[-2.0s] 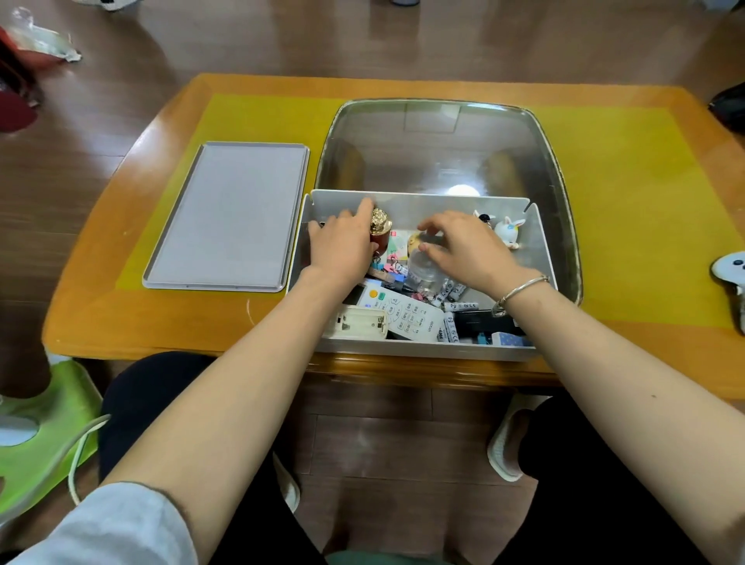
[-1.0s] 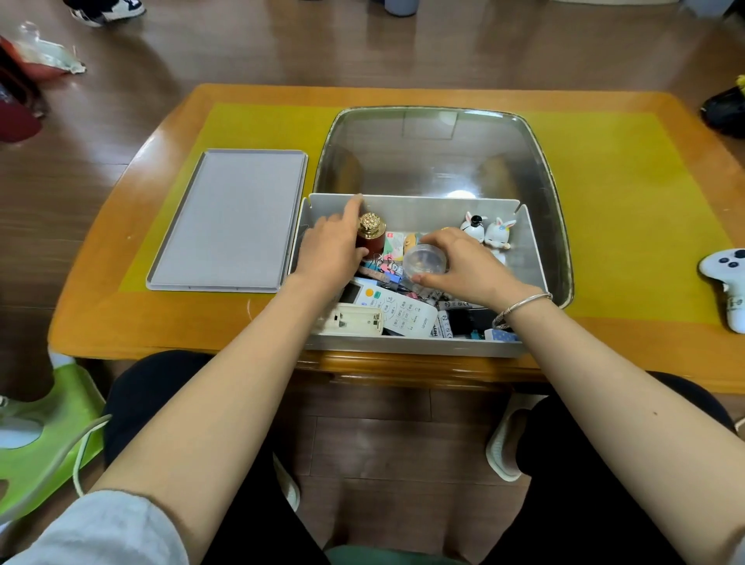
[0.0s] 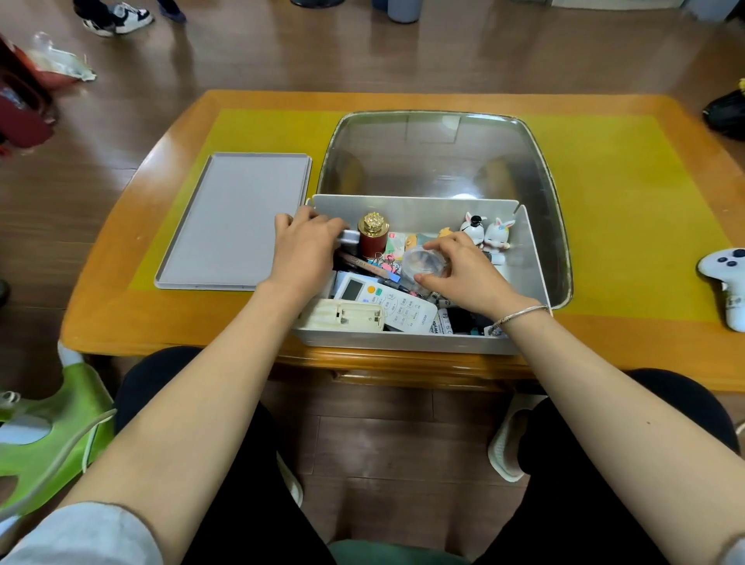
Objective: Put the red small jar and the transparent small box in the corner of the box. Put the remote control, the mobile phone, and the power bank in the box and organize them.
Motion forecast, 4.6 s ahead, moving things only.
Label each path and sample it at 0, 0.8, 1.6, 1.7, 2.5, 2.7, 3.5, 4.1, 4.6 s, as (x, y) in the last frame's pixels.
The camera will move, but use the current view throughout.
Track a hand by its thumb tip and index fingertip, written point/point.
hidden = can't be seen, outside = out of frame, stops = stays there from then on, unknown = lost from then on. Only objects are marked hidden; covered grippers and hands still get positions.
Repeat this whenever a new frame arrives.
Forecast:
small clear round container: (424, 268) (424, 271) (407, 263) (404, 264) (404, 265) (400, 266) (336, 243) stops
phone-like device with black screen and white back: (345, 238) (450, 235) (502, 229) (501, 231) (494, 237) stops
black and white stapler: (466, 320) (466, 320) (466, 320) (466, 320) (466, 320) (466, 320) (466, 320) (494, 317) (495, 313)
left hand: (331, 236)/(341, 228) (440, 243)/(439, 228) (474, 299)/(459, 265) (470, 303)/(455, 275) (452, 307)/(453, 287) (445, 296)/(449, 291) (430, 263)/(438, 253) (481, 328)/(487, 299) (489, 312)/(480, 305)
right hand: (416, 274)/(424, 245) (465, 250)/(465, 242) (512, 242)/(515, 235) (511, 243)/(515, 236) (505, 248)/(509, 240) stops

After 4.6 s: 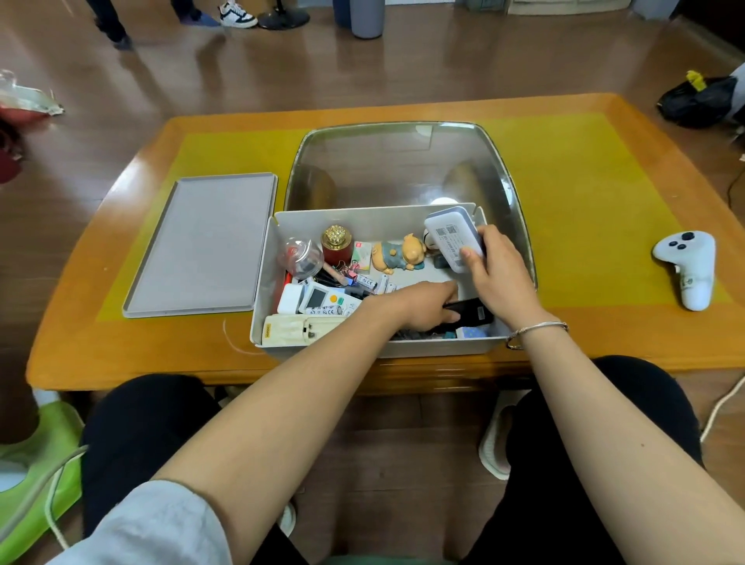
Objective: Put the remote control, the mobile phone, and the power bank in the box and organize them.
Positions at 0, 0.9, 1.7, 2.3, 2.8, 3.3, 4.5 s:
phone-like device with black screen and white back: (454, 239) (447, 240) (447, 240) (429, 250) (426, 280) (425, 277) hidden
black and white stapler: (463, 313) (410, 281) (407, 275) hidden hidden hidden (404, 300)
left hand: (456, 313)/(447, 307) (414, 286)/(418, 280) (402, 293)/(411, 267) (436, 330)/(414, 319) (426, 332)/(409, 304) (427, 329)/(406, 291) (325, 255)/(315, 233)
right hand: (464, 248)/(468, 239) (464, 250)/(468, 243) (465, 251)/(468, 241) (457, 262)/(455, 251) (449, 288)/(455, 286) (454, 280)/(452, 278) (396, 252)/(397, 244)

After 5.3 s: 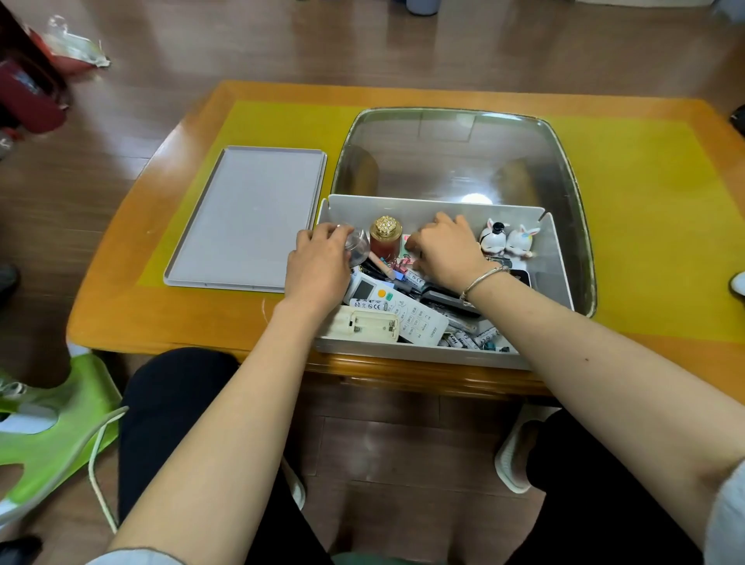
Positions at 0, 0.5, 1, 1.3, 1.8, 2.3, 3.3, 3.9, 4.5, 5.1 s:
black and white stapler: (448, 303) (451, 301) (428, 278) (407, 276) stops
white remote control with display: (397, 309) (397, 309) (397, 309) (397, 309) (397, 309) (397, 309) (397, 309) (397, 309) (397, 309) (397, 292)
small blue and white eraser: (526, 347) (526, 347) (526, 347) (526, 347) (498, 329) (458, 302) (422, 305) stops
left hand: (344, 250)/(347, 224) (339, 250)/(345, 227) (338, 247)/(342, 224) (339, 248)/(342, 226) (337, 247)/(343, 232) (338, 246)/(344, 234) (330, 248)/(345, 224) (331, 262)/(348, 239) (380, 270)/(393, 267) (377, 290)/(377, 260)
right hand: (416, 256)/(411, 248) (458, 313)/(452, 302) (430, 277)/(423, 260) (448, 283)/(445, 264) (501, 339)/(495, 337) (443, 279)/(438, 269) (464, 344)/(480, 332) (442, 314)/(434, 279) (442, 324)/(439, 281) (418, 298)/(425, 288)

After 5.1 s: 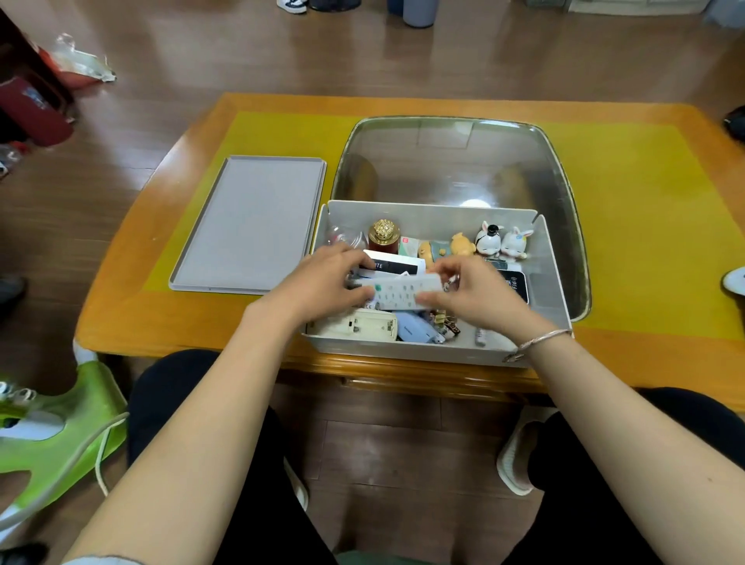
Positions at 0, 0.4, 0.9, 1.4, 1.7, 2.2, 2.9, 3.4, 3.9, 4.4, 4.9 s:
white remote control with display: (393, 291) (387, 264) (404, 255) (391, 287) stops
light blue charger block: (417, 328) (417, 328) (421, 327) (397, 271) (393, 272) (388, 267) (372, 259) (366, 256) (356, 252) (367, 255) (403, 253)
bunch of small batteries: (443, 323) (443, 323) (443, 323) (443, 323) (443, 323) (436, 324) (428, 317) (430, 293) (394, 254) (411, 251) (411, 251)
left hand: (376, 291)/(375, 262) (373, 270)/(367, 263) (408, 304)/(412, 264) (402, 282)/(387, 257) (399, 286)/(384, 261) (397, 282)/(377, 261) (388, 270)/(358, 245) (383, 264)/(353, 242) (371, 259)/(343, 238) (379, 265)/(358, 241) (417, 261)/(394, 241)
right hand: (415, 298)/(421, 288) (410, 324)/(455, 332) (423, 322)/(449, 327) (488, 334)/(509, 325) (473, 344)/(463, 323) (434, 340)/(436, 295) (417, 334)/(416, 298) (428, 306)/(433, 302) (409, 244)/(385, 209) (463, 314)/(463, 312) (466, 290)/(457, 280)

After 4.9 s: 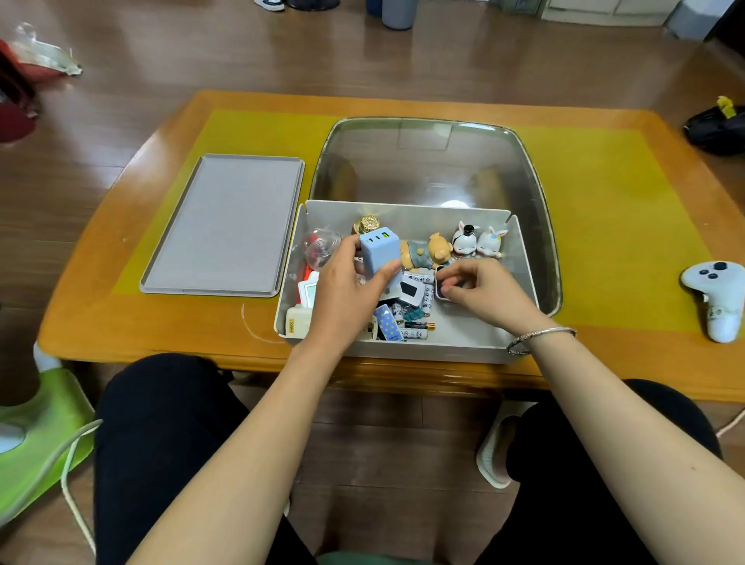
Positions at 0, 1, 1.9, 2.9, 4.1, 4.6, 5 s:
light blue charger block: (381, 253) (423, 282) (433, 280) (468, 294) (496, 324) (508, 324) (510, 329)
left hand: (394, 260)/(372, 240) (426, 298)/(419, 267) (412, 287)/(413, 252) (453, 326)/(456, 259) (501, 329)/(477, 307) (508, 363)/(509, 325) (518, 377)/(494, 304)
right hand: (443, 289)/(434, 279) (418, 295)/(420, 260) (424, 287)/(437, 253) (461, 285)/(470, 267) (517, 284)/(513, 285) (517, 282)/(513, 289) (519, 278)/(513, 288)

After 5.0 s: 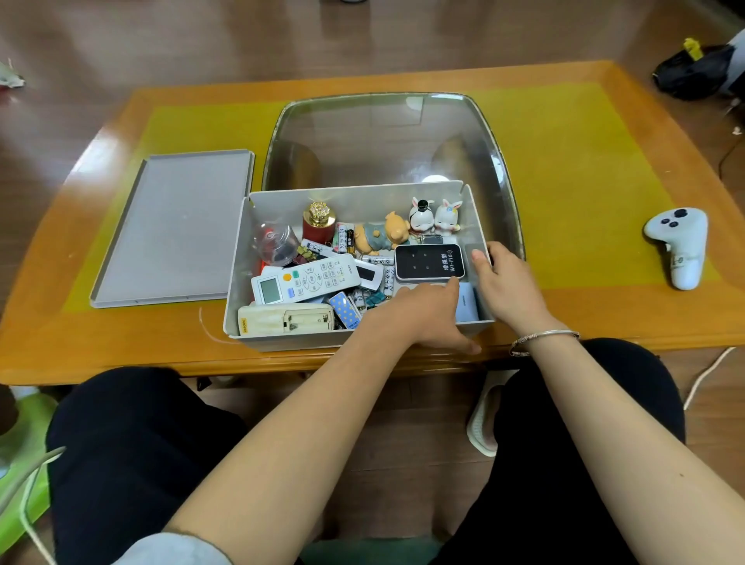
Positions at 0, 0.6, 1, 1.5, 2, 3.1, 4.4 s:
white remote control with display: (306, 281) (306, 281) (306, 281) (297, 269) (286, 248) stops
light blue charger block: (464, 302) (460, 299) (437, 301) stops
light blue charger block: hidden hidden hidden (307, 295) (304, 285) (298, 279) (341, 261)
left hand: (480, 349)/(455, 278) (457, 333)/(475, 294) (407, 305)/(399, 276) (245, 293)/(248, 269) (244, 297)/(242, 260) (245, 300)/(243, 262) (354, 277)/(334, 251)
right hand: (475, 248)/(472, 259) (470, 247)/(474, 252) (413, 250)/(416, 227) (305, 279)/(303, 248) (312, 293)/(335, 279) (299, 288)/(322, 276) (349, 277)/(354, 233)

